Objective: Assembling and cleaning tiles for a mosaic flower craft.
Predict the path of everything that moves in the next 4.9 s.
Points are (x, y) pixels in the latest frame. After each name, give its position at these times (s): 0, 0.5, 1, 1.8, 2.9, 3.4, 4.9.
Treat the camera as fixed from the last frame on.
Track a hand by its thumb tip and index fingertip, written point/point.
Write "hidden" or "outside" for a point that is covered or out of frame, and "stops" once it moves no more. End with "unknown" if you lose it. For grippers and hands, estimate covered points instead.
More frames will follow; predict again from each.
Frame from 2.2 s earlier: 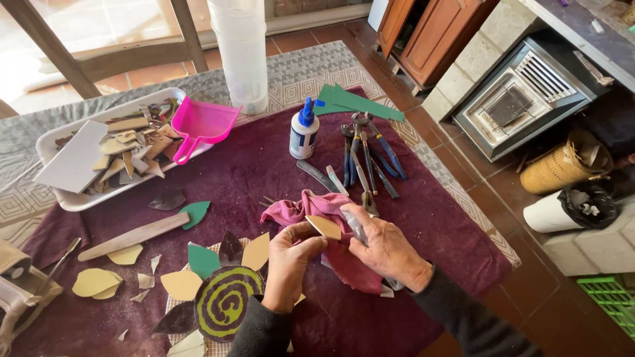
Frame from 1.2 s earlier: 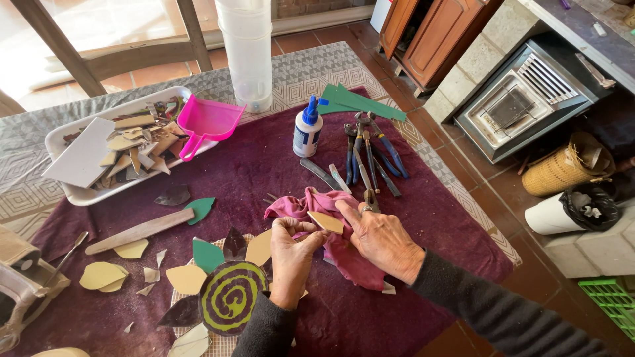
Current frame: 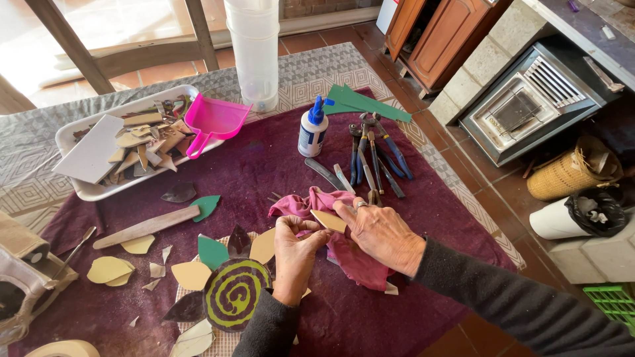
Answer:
yellow petal-shaped tile: (329, 221) (328, 221) (330, 223) (323, 225) (305, 210) (307, 194) (318, 207)
small clear spray bottle: hidden hidden (288, 157) (266, 157) stops
pink cloth rag: (345, 248) (345, 248) (345, 248) (345, 248) (358, 237) (355, 256) (363, 242)
left hand: (326, 229)/(305, 222) (325, 230)/(303, 222) (327, 231)/(309, 224) (313, 225)/(308, 216) (293, 212)/(296, 214) (299, 207)/(306, 204) (314, 214)/(320, 199)
right hand: (353, 224)/(340, 202) (358, 231)/(340, 207) (278, 158)/(285, 112) (352, 215)/(351, 197) (367, 188)/(375, 188) (317, 229)/(315, 211) (331, 211)/(334, 183)

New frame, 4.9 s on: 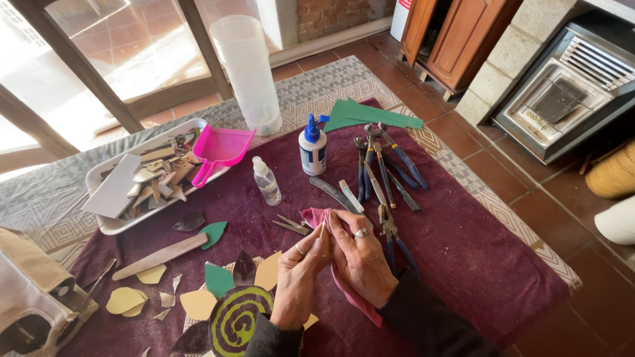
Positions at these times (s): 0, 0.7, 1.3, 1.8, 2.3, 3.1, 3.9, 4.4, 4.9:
yellow petal-shaped tile: (322, 233) (331, 239) (331, 243) (332, 244) (332, 245) (333, 246) (331, 246) (330, 247) (316, 236)
pink cloth rag: (342, 278) (360, 272) (351, 285) (353, 284) (353, 285) (353, 281) (351, 282) (350, 285) (351, 271)
left hand: (318, 241)/(325, 225) (314, 241)/(330, 235) (319, 243)/(330, 228) (319, 245)/(331, 232) (321, 244)/(335, 228) (322, 248)/(335, 235) (319, 245)/(333, 233) (318, 245)/(331, 233) (299, 237)/(316, 223)
right hand: (332, 238)/(331, 209) (356, 218)/(351, 204) (339, 238)/(333, 223) (343, 236)/(338, 226) (343, 237)/(340, 229) (345, 233)/(342, 223) (344, 236)/(341, 227) (343, 238)/(339, 227) (352, 234)/(350, 226)

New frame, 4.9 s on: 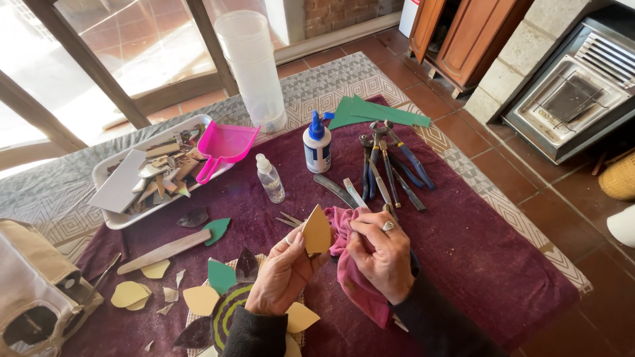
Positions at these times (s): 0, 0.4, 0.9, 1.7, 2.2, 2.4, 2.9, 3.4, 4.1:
pink cloth rag: (351, 268) (347, 279) (345, 272) (345, 279) (345, 278) (345, 278) (349, 269) (346, 289) (349, 267)
left hand: (299, 233)/(317, 218) (308, 238)/(317, 216) (298, 235)/(302, 206) (312, 246)/(312, 214) (309, 247)/(311, 215) (310, 249)/(309, 215) (313, 253)/(314, 216) (316, 247)/(319, 215) (292, 242)/(298, 212)
right hand: (352, 230)/(351, 222) (336, 238)/(330, 222) (334, 248)/(336, 241) (336, 249)/(332, 236) (330, 250)/(325, 235) (330, 252)/(328, 241) (345, 237)/(342, 223) (321, 271)/(314, 242) (335, 240)/(332, 225)

